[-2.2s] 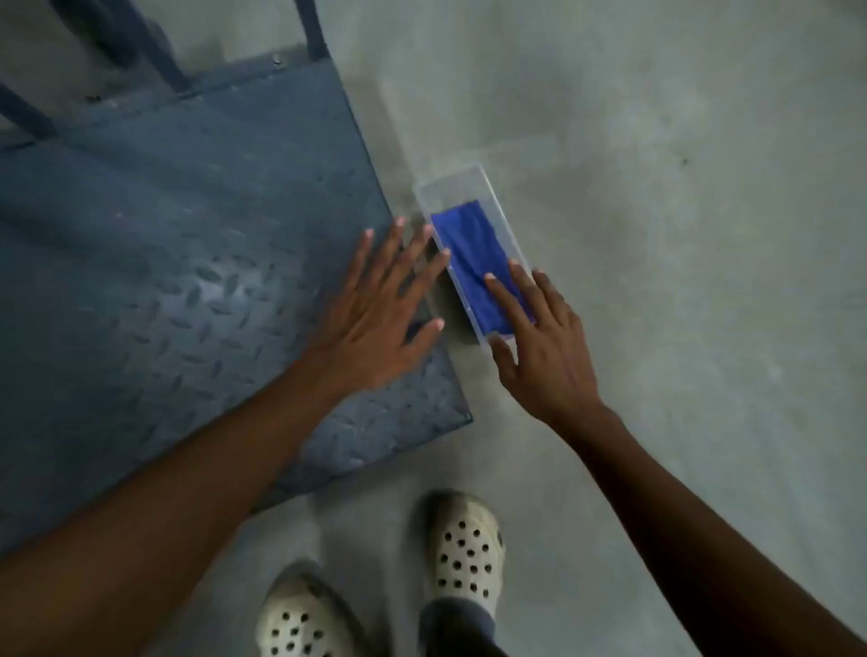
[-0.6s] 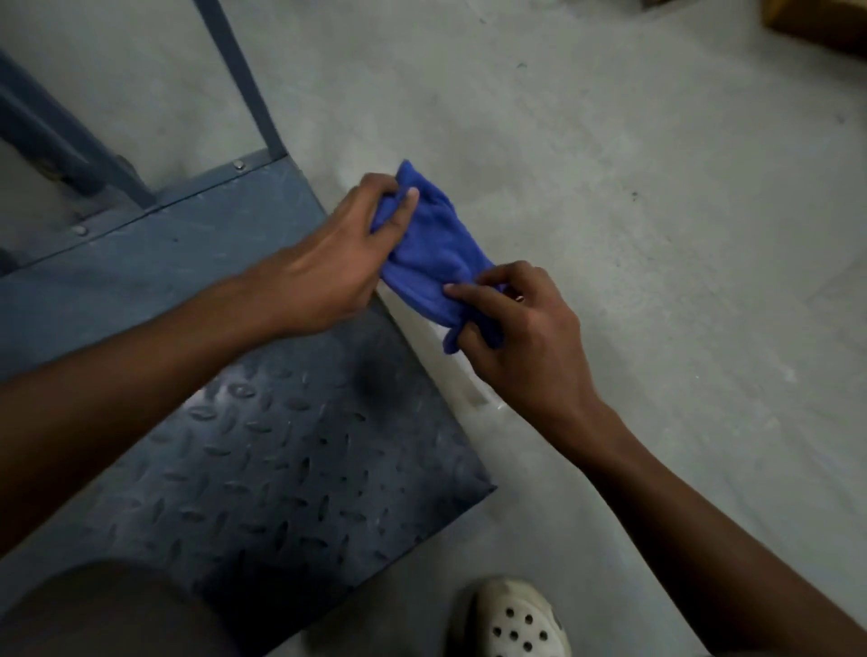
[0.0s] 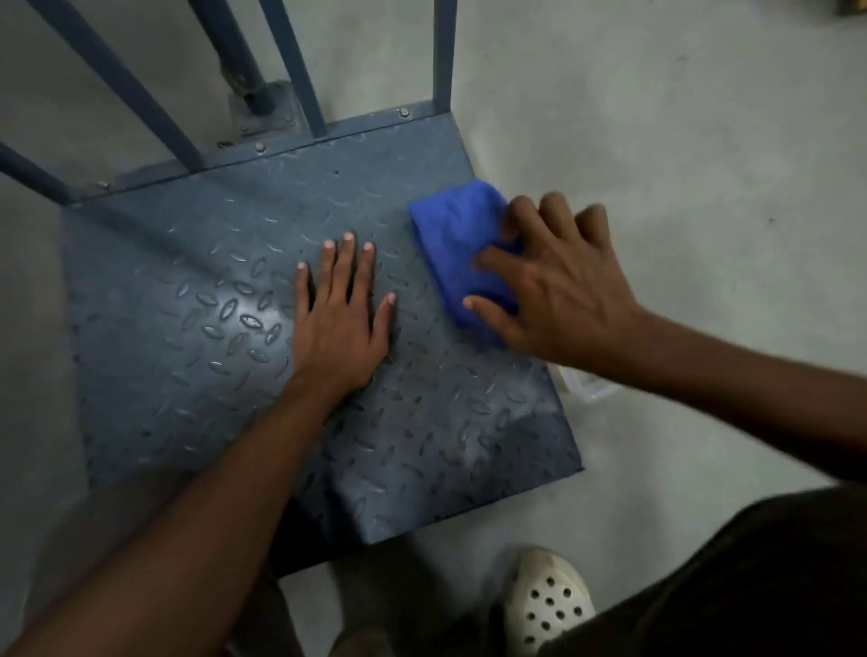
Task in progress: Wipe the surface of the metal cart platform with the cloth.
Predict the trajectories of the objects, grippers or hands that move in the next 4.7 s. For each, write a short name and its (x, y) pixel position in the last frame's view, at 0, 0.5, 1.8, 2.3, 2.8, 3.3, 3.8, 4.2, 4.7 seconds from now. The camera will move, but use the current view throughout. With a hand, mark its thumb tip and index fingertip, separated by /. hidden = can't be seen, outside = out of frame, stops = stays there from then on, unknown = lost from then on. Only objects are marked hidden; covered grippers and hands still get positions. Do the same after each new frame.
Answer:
blue cloth: (471, 257) (471, 212) (223, 268) (295, 408) (272, 357) (201, 329) (209, 243) (186, 235) (218, 271)
left hand: (386, 291)/(361, 242) (382, 247)/(359, 185) (193, 346)/(181, 282) (159, 348)/(124, 282) (103, 320)/(36, 236) (54, 351)/outside (77, 310)/(1, 242) (61, 318)/outside (69, 291)/(12, 244)
right hand: (471, 292)/(495, 261) (463, 286)/(464, 255) (214, 320)/(187, 261) (198, 369)/(188, 294) (145, 299)/(152, 194) (57, 287)/(64, 190) (122, 200)/(140, 157) (79, 187)/(108, 161) (151, 241)/(182, 176)

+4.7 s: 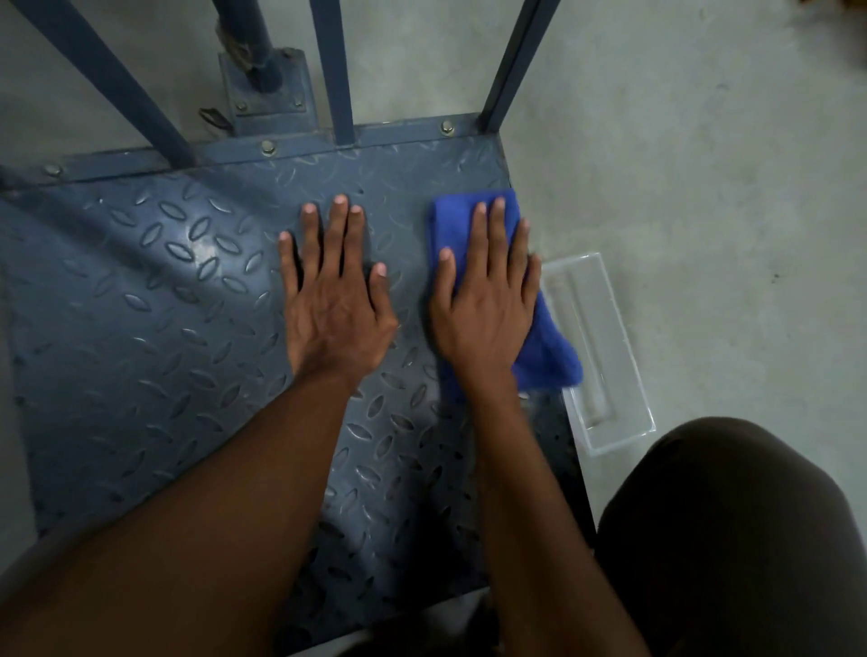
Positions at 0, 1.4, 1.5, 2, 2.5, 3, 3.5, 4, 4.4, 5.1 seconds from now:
blue cloth: (499, 298) (479, 188) (480, 214) (478, 233) (494, 300) (537, 454) (550, 482) (535, 496) (618, 467) (465, 551)
left hand: (372, 257)/(342, 198) (386, 205)/(367, 163) (383, 218)/(362, 177) (371, 280)/(346, 233) (369, 260)/(344, 206) (408, 388)/(380, 320) (414, 433)/(396, 352) (414, 433)/(387, 363) (408, 457)/(380, 392) (317, 544)/(280, 480)
right hand: (450, 246)/(491, 202) (424, 180)/(427, 130) (422, 207)/(427, 160) (421, 232)/(425, 184) (437, 290)/(444, 230) (471, 458)/(479, 392) (476, 490)/(487, 423) (463, 518)/(460, 450) (552, 446)/(578, 383) (397, 579)/(386, 514)

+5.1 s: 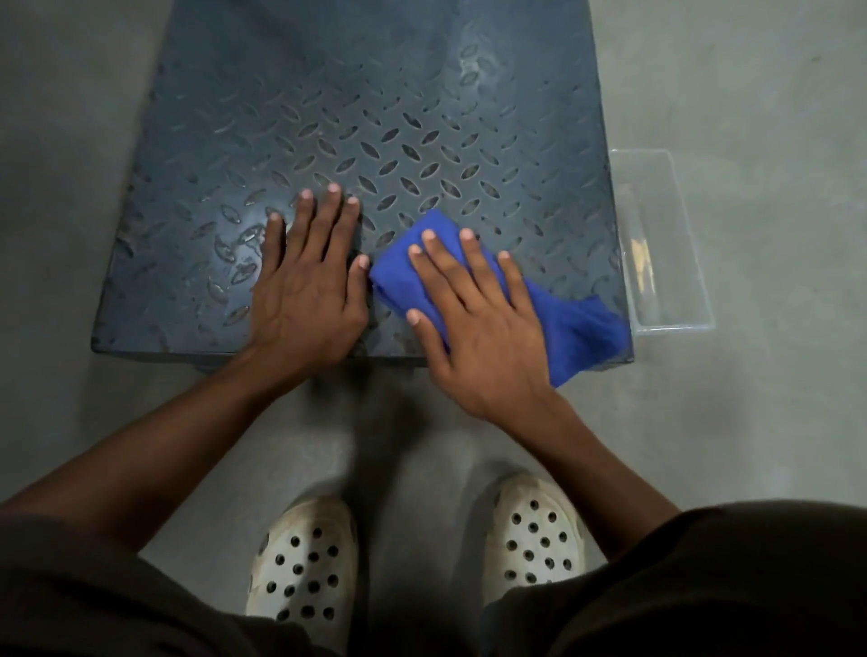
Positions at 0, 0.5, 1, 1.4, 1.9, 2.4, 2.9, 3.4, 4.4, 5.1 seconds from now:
blue cloth: (490, 305) (533, 272) (579, 224) (511, 266) (540, 307) (500, 187) (558, 101) (546, 101) (533, 177) (585, 176)
left hand: (358, 251)/(344, 192) (367, 223)/(349, 168) (392, 204)/(375, 143) (400, 249)/(380, 193) (438, 275)/(418, 216) (414, 232)/(392, 173) (393, 172)/(365, 100) (358, 144)/(325, 66) (389, 136)/(363, 82) (393, 111)/(377, 68)
right hand: (419, 307)/(425, 242) (463, 254)/(481, 195) (509, 200)/(534, 146) (463, 305)/(437, 249) (481, 282)/(508, 235) (449, 160)/(470, 118) (516, 43)/(557, 17) (505, 45)/(542, 21) (492, 158)/(520, 120) (538, 136)/(576, 107)

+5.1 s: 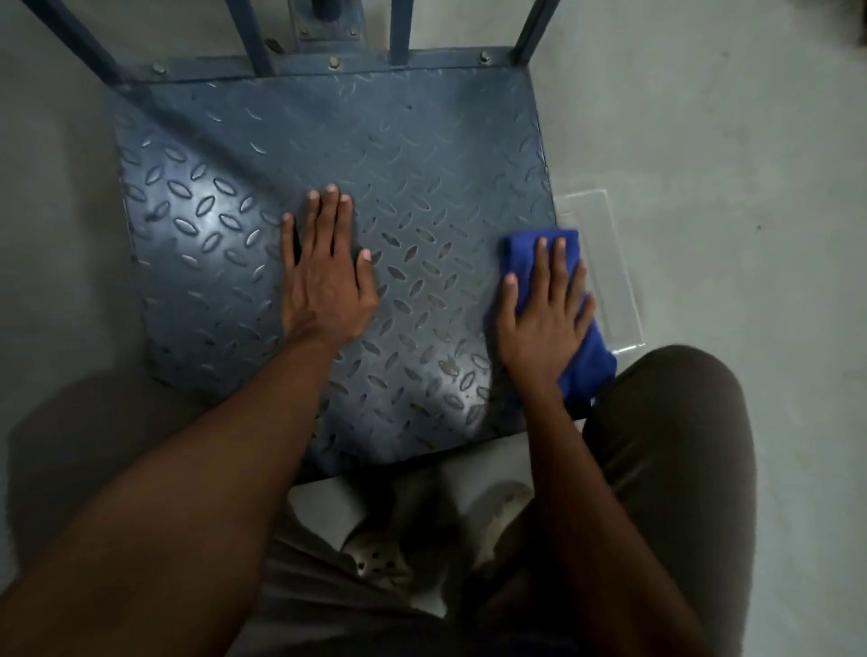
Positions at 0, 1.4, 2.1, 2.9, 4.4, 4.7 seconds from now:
blue cloth: (555, 321) (428, 362) (580, 417) (617, 443) (471, 263) (458, 252)
left hand: (359, 245)/(334, 189) (326, 304)/(296, 256) (359, 370)/(343, 309) (399, 401)/(391, 338) (383, 287)/(334, 231) (363, 270)/(315, 216)
right hand: (512, 274)/(549, 239) (373, 356)/(381, 303) (544, 365)/(590, 328) (576, 390)/(614, 346) (423, 268)/(402, 217) (405, 254)/(396, 199)

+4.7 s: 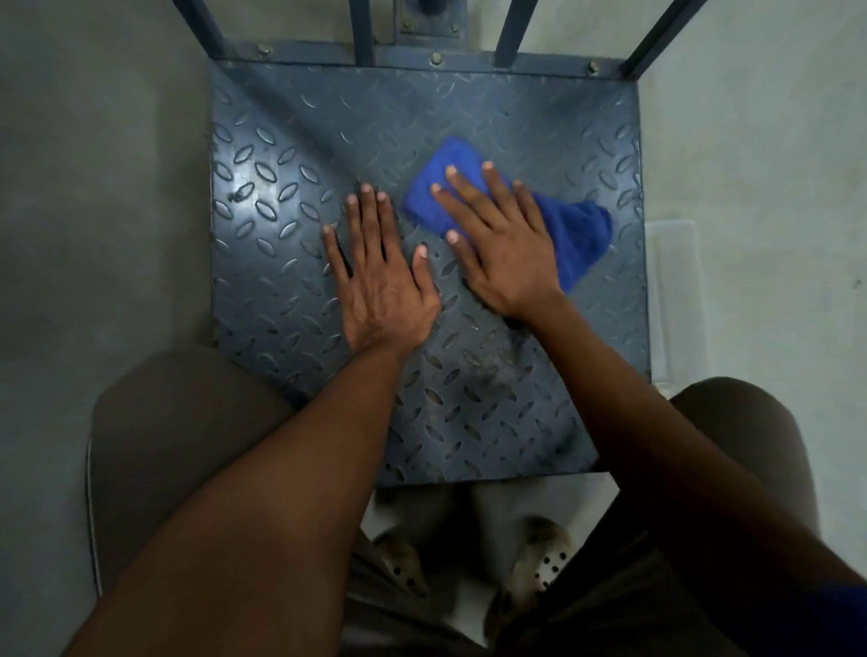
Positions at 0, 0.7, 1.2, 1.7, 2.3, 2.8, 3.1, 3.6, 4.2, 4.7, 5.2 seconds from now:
blue cloth: (504, 219) (472, 199) (497, 192) (548, 223) (541, 199) (528, 289) (601, 307) (538, 331) (500, 348) (423, 374) (437, 391)
left hand: (414, 242)/(370, 193) (400, 248)/(355, 203) (409, 235)/(366, 188) (387, 257)/(360, 213) (393, 233)/(363, 172) (387, 290)/(344, 230) (400, 345)/(344, 258) (378, 375)/(331, 311) (371, 377)/(333, 310) (316, 381)/(290, 329) (309, 395)/(292, 337)
right hand: (454, 223)/(445, 172) (415, 194)/(410, 151) (440, 179)/(443, 132) (506, 190)/(529, 156) (491, 163)/(521, 121) (469, 272)/(480, 217) (513, 274)/(532, 197) (461, 303)/(479, 245) (428, 327)/(446, 268) (366, 362)/(376, 313) (379, 378)/(391, 326)

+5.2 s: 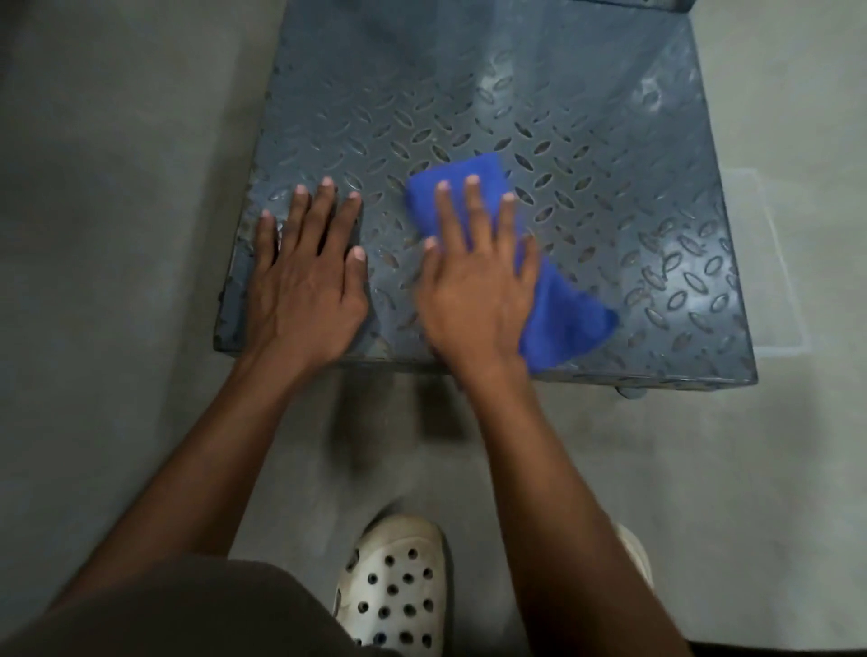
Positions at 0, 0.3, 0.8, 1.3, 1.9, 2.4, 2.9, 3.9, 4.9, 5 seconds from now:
blue cloth: (501, 264) (559, 283) (535, 251) (582, 264) (550, 210) (572, 170) (461, 90) (537, 100) (447, 149) (395, 157)
left hand: (355, 244)/(345, 185) (362, 243)/(349, 186) (330, 225)/(314, 170) (391, 222)/(383, 172) (386, 197)/(375, 146) (437, 207)/(403, 154) (441, 190)/(410, 130) (426, 164)/(403, 114) (289, 107)/(271, 61) (270, 110)/(256, 64)
right hand: (437, 236)/(457, 178) (498, 235)/(523, 186) (475, 205)/(501, 160) (526, 220)/(552, 178) (476, 188)/(483, 138) (499, 141)/(500, 95) (410, 110)/(379, 66) (474, 108)/(468, 64) (385, 126)/(399, 78) (335, 172)/(327, 124)

